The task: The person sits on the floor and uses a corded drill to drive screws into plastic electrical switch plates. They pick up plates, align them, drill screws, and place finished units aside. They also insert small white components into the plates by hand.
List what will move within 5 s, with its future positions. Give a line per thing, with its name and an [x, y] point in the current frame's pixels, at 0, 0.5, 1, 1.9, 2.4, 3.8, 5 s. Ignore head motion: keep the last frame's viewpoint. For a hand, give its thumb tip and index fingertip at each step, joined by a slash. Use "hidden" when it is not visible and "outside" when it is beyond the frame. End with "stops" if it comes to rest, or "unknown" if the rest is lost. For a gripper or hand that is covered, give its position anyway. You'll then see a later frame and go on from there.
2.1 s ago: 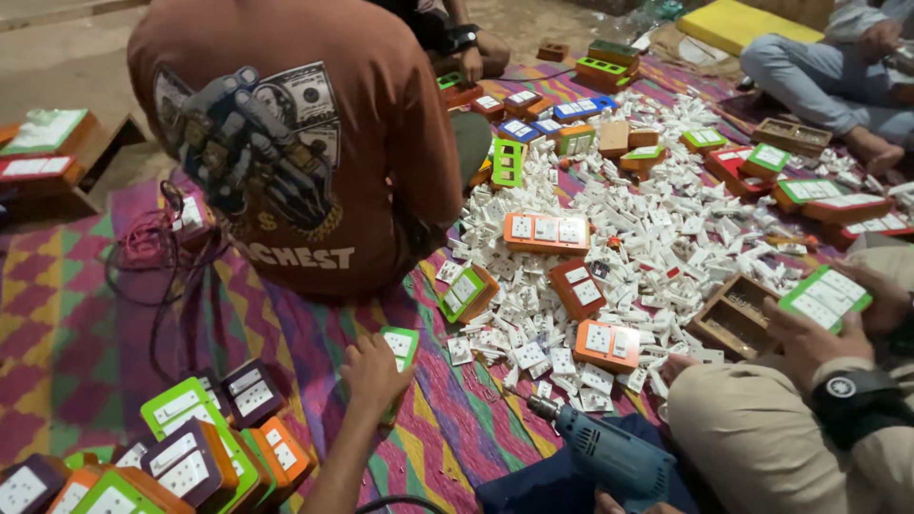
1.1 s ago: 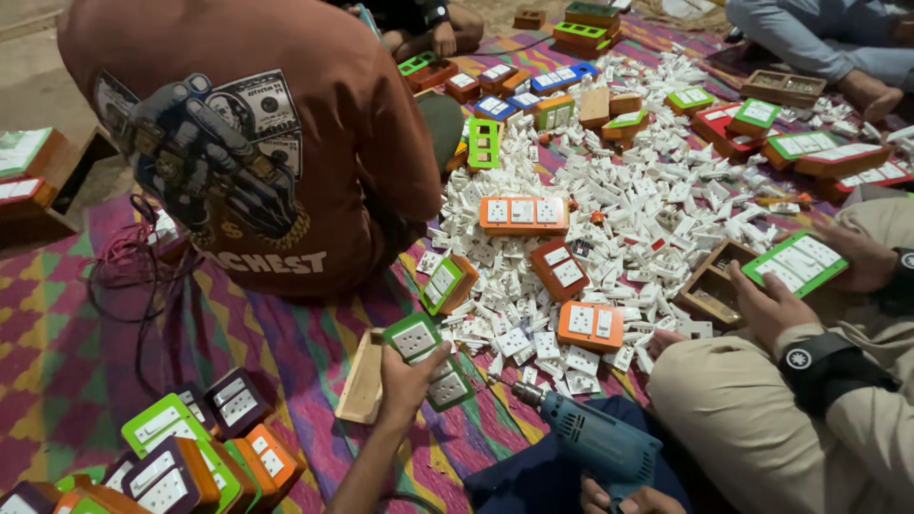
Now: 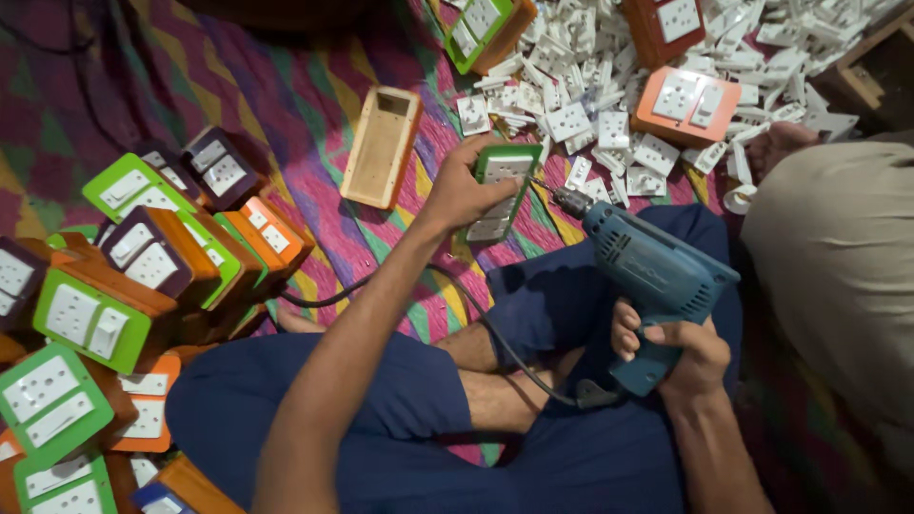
green switch plate with white sockets: [500, 193] [506, 196] [507, 196] [517, 189] [531, 197] stops
left hand: [516, 182]/[511, 149] [522, 184]/[527, 152] [522, 186]/[528, 149] [530, 183]/[518, 146] [540, 194]/[529, 158] [540, 197]/[531, 167] [542, 195]/[533, 166]
right hand: [659, 335]/[629, 269] [638, 332]/[619, 275] [644, 324]/[622, 272] [642, 314]/[617, 274] [640, 318]/[617, 270] stops

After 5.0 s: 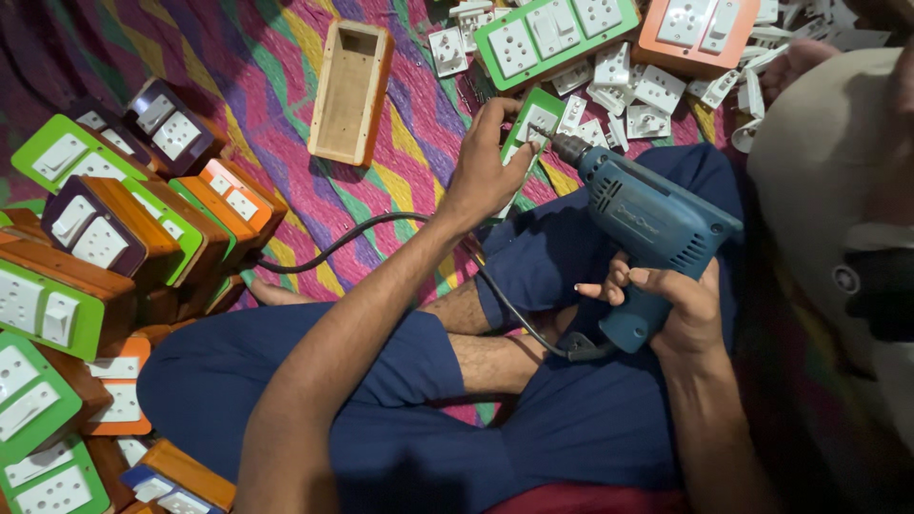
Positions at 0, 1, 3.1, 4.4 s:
green switch plate with white sockets: [521, 151] [496, 187] [503, 152] [484, 174]
teal corded drill: [654, 221] [628, 215] [575, 224] [595, 241]
left hand: [532, 142]/[521, 108] [511, 171]/[495, 140] [495, 162]/[496, 154] [496, 197]/[485, 143]
right hand: [642, 277]/[617, 227] [620, 260]/[604, 234] [655, 181]/[641, 162] [586, 283]/[577, 267]

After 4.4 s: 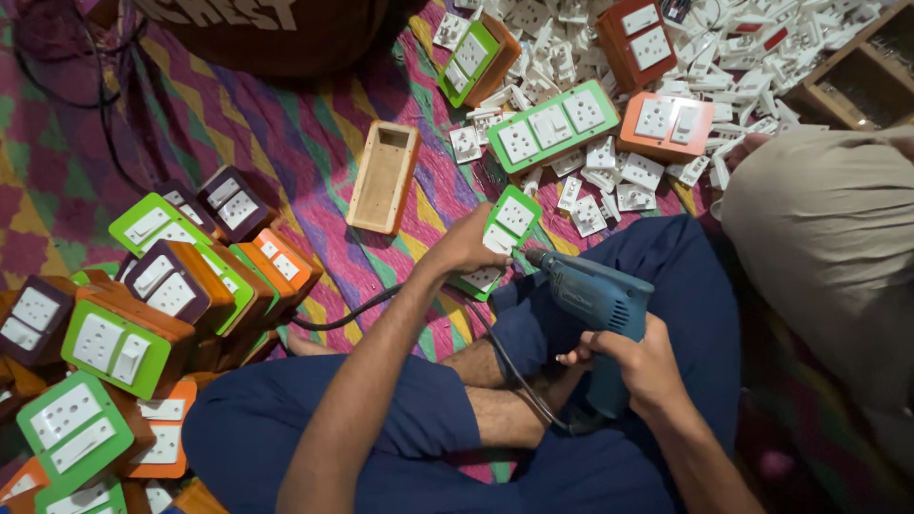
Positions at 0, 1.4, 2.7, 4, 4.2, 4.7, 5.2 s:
green switch plate with white sockets: [496, 243] [501, 241] [493, 238] [495, 240] [495, 241] [496, 239] [504, 223]
left hand: [507, 263]/[496, 217] [510, 265]/[501, 216] [496, 264]/[500, 207] [491, 264]/[494, 210] [493, 264]/[495, 212] [496, 267]/[496, 212] [502, 244]/[491, 204]
right hand: [591, 336]/[583, 321] [592, 340]/[589, 327] [602, 348]/[590, 331] [584, 349]/[574, 326] [584, 344]/[572, 325] [580, 347]/[578, 324] [597, 355]/[586, 312]

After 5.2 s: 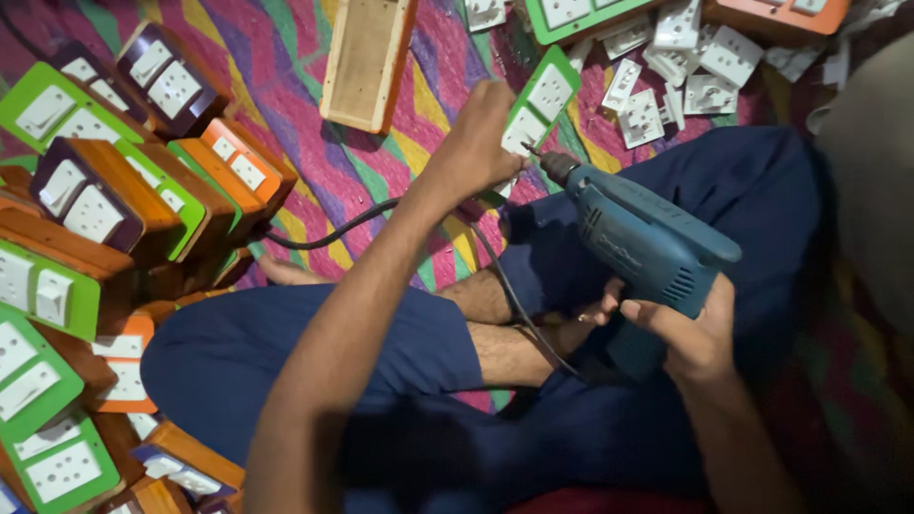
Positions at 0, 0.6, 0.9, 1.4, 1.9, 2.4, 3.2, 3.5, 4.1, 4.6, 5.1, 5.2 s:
green switch plate with white sockets: [527, 126] [528, 146] [527, 142] [527, 144] [522, 144] [525, 147] [524, 159] [524, 161] [527, 159] [525, 159] [469, 94] [474, 67]
teal corded drill: [651, 240] [634, 242] [639, 246] [633, 244] [619, 244] [626, 249] [625, 258] [628, 256] [630, 256] [643, 250] stops
left hand: [522, 153]/[513, 99] [510, 176]/[512, 126] [511, 170]/[513, 122] [504, 164]/[507, 132] [499, 164]/[503, 131] [499, 162]/[500, 135] [482, 195]/[474, 169] [485, 195]/[479, 172] [485, 190]/[479, 165] [487, 175]/[475, 165] [427, 113]/[418, 103] [420, 101]/[417, 94]
right hand: [632, 309]/[625, 254] [624, 310]/[608, 258] [625, 312]/[610, 258] [618, 304]/[605, 260] [609, 295]/[594, 264] [603, 296]/[604, 267] [618, 325]/[599, 278] [617, 324]/[599, 282] [620, 325]/[602, 278] [633, 318]/[617, 269] [622, 277]/[642, 243] [635, 272]/[693, 227]

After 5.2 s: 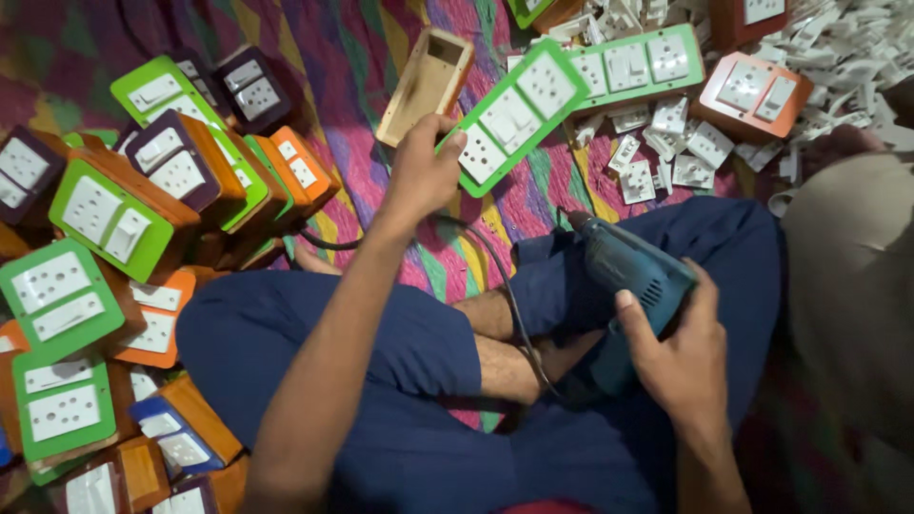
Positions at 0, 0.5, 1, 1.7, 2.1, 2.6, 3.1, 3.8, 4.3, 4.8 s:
green switch plate with white sockets: [511, 117] [571, 205] [507, 187] [448, 179] [438, 186] [408, 260] [399, 297] [428, 335] [469, 365] [469, 365]
teal corded drill: [633, 278] [610, 252] stops
left hand: [463, 136]/[460, 131] [536, 179]/[558, 185] [458, 118]/[459, 168] [423, 94]/[449, 136] [424, 105]/[435, 153] [428, 188]/[405, 226] [444, 244]/[412, 262] [460, 325]/[464, 314] [486, 397]/[510, 348] [488, 392]/[507, 350]
right hand: [627, 296]/[676, 266] [624, 206]/[645, 175] [547, 188]/[537, 195] [516, 235]/[519, 213] [509, 224]/[520, 228] [502, 224]/[507, 216] [491, 225]/[506, 223] [527, 249]/[528, 242] [548, 343]/[545, 331] [537, 351]/[533, 339]

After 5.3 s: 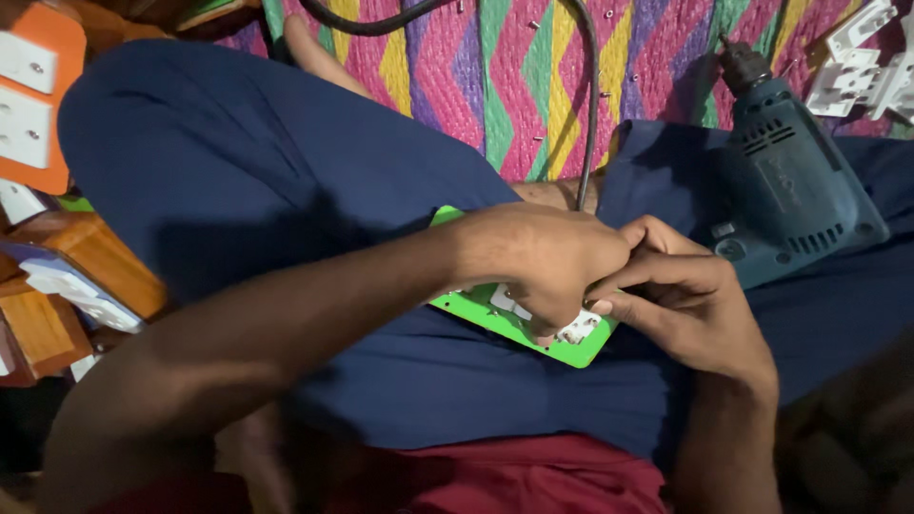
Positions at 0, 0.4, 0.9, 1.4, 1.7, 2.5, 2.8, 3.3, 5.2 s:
green switch plate with white sockets: [517, 291] [517, 289] [496, 283] [496, 284] [490, 281] [486, 287] [483, 285] [485, 282] outside
left hand: [532, 333]/[571, 300] [530, 333]/[594, 264] [495, 339]/[542, 300] [495, 334]/[518, 290] [485, 332]/[527, 278] [478, 351]/[520, 318] [475, 346]/[508, 317] [481, 337]/[509, 297] outside
right hand: [603, 310]/[598, 292] [603, 310]/[594, 287] [566, 323]/[561, 298] [579, 279]/[557, 267] [598, 296]/[601, 280] [557, 335]/[554, 317] [550, 329]/[544, 309] [608, 311]/[568, 304] outside

